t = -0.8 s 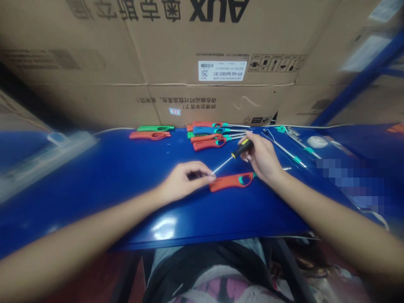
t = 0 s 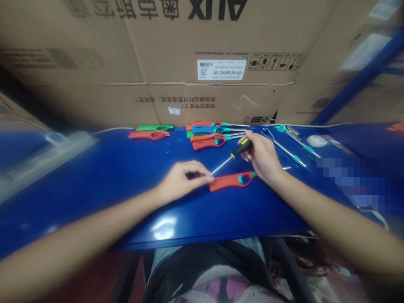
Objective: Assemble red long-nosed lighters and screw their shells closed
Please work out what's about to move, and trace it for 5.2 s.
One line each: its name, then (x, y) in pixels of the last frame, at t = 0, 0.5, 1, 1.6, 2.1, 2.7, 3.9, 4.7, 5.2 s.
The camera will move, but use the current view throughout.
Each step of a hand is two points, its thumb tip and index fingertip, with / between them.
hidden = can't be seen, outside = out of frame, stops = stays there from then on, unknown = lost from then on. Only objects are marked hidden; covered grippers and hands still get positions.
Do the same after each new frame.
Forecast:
black and yellow screwdriver: (235, 154) (236, 155) (237, 156) (225, 159) (224, 157) (227, 154) (227, 155) (225, 157) (222, 160)
red long-nosed lighter: (237, 180) (237, 180) (237, 180) (235, 181) (229, 181) (230, 181) (229, 181) (227, 182) (224, 183)
left hand: (213, 180)/(212, 179) (214, 181)/(213, 180) (214, 183)/(212, 183) (217, 191)/(216, 191) (217, 193)/(215, 193) (218, 196)/(215, 189) (215, 192)/(215, 185) (214, 194)/(217, 179) (213, 193)/(216, 183)
right hand: (244, 129)/(242, 143) (245, 134)/(242, 144) (245, 132)/(243, 145) (219, 151)/(217, 133) (218, 173)/(217, 136) (222, 167)/(225, 123) (221, 167)/(224, 128) (219, 170)/(220, 133) (217, 173)/(215, 140)

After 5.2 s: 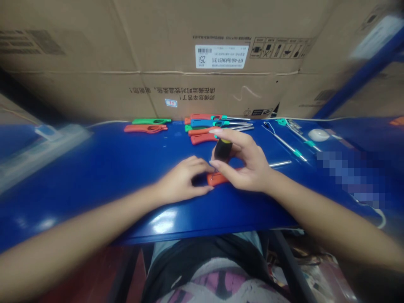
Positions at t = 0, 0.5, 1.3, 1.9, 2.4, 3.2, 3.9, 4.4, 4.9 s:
red long-nosed lighter: (223, 178) (225, 178) (228, 176) (228, 177) (226, 177) (233, 175) (233, 175) (232, 176) (228, 177)
right hand: (215, 167)/(213, 132) (216, 160)/(213, 122) (217, 156)/(213, 133) (220, 156)/(210, 129) (215, 164)/(205, 139) (221, 158)/(210, 141) (222, 151)/(215, 136) (226, 149)/(211, 128) (220, 161)/(203, 137)

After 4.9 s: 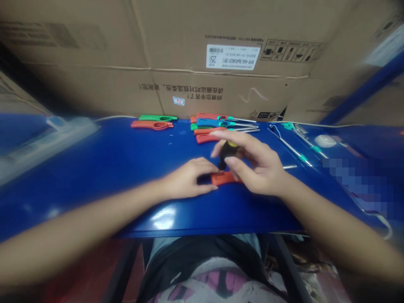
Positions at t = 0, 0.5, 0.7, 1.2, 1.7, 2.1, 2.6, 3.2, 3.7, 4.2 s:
right hand: (228, 160)/(213, 136) (225, 158)/(222, 138) (238, 145)/(217, 130) (226, 156)/(218, 139) (226, 157)/(223, 145) (224, 157)/(221, 143) (233, 151)/(220, 135) (226, 157)/(220, 140) (223, 158)/(213, 144) (219, 160)/(215, 146)

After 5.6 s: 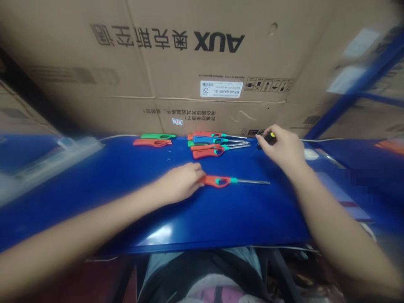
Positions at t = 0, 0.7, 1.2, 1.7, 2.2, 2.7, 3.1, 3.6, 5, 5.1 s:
black and yellow screwdriver: (265, 140) hidden hidden (263, 161) stops
red long-nosed lighter: (218, 181) (210, 136) stops
red lighter shell half: (152, 142) (152, 142) (152, 142) (157, 142) (157, 144) (194, 164) (196, 179) (215, 175) (218, 188) (216, 188)
red lighter shell half: (152, 144) (152, 144) (152, 144) (157, 144) (157, 146) (194, 166) (196, 180) (213, 177) (210, 171) (210, 171)
left hand: (203, 183)/(203, 181) (200, 138)/(200, 135) (197, 137)/(201, 133) (157, 147)/(158, 145) (160, 148)/(158, 150) (194, 169)/(190, 171) (211, 189)/(208, 189) (205, 182)/(207, 167) (199, 175)/(201, 169) (200, 175)/(201, 169)
right hand: (258, 138)/(264, 138) (257, 160)/(262, 160) (237, 159)/(236, 153) (227, 174)/(221, 169) (228, 173)/(223, 169) (226, 171)/(219, 157) (218, 190)/(214, 188) (227, 185)/(231, 179) (230, 181)/(240, 186) (228, 185)/(242, 187)

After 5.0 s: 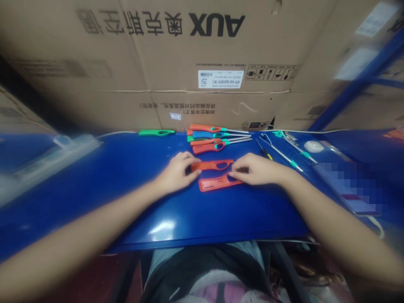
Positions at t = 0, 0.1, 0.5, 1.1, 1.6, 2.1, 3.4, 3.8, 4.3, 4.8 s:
red lighter shell half: (220, 183) (217, 183) (215, 186) (215, 184) (215, 184) (218, 185) (206, 185) stops
metal lighter nozzle with wires: (282, 155) (282, 155) (282, 155) (282, 155) (282, 155) (282, 155) (220, 164) (221, 168) (216, 179) (215, 184)
left hand: (200, 170)/(202, 164) (200, 170)/(202, 164) (203, 176)/(205, 168) (205, 182)/(211, 177) (203, 182)/(208, 174) (202, 182)/(208, 172) (194, 161)/(187, 170) (201, 165)/(203, 166) (212, 184)/(216, 180) (214, 190)/(215, 188)
right hand: (231, 176)/(242, 181) (230, 179)/(244, 181) (227, 179)/(226, 173) (226, 178)/(225, 177) (225, 178)/(221, 178) (228, 162)/(222, 153) (226, 168)/(224, 166) (225, 171)/(220, 169) (220, 177)/(216, 175) (220, 184)/(214, 182)

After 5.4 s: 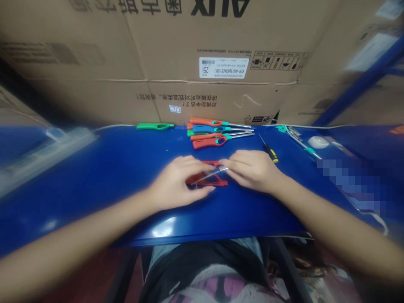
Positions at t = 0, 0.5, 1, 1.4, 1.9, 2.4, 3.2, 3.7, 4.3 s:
metal lighter nozzle with wires: (223, 169) (225, 171) (224, 174) (224, 167) (225, 180) (226, 181) (225, 182) (222, 176) (218, 177)
left hand: (212, 189)/(216, 171) (202, 179)/(209, 168) (195, 176)/(204, 169) (201, 164)/(203, 164) (199, 177)/(203, 170) (198, 176)/(203, 174) (199, 176)/(204, 174) (208, 182)/(214, 172) (213, 180)/(214, 178)
right hand: (226, 169)/(220, 166) (228, 176)/(229, 174) (227, 178)/(229, 177) (229, 170)/(228, 168) (231, 182)/(229, 183) (235, 183)/(232, 185) (231, 183)/(238, 188) (228, 178)/(225, 180) (224, 179)/(218, 182)

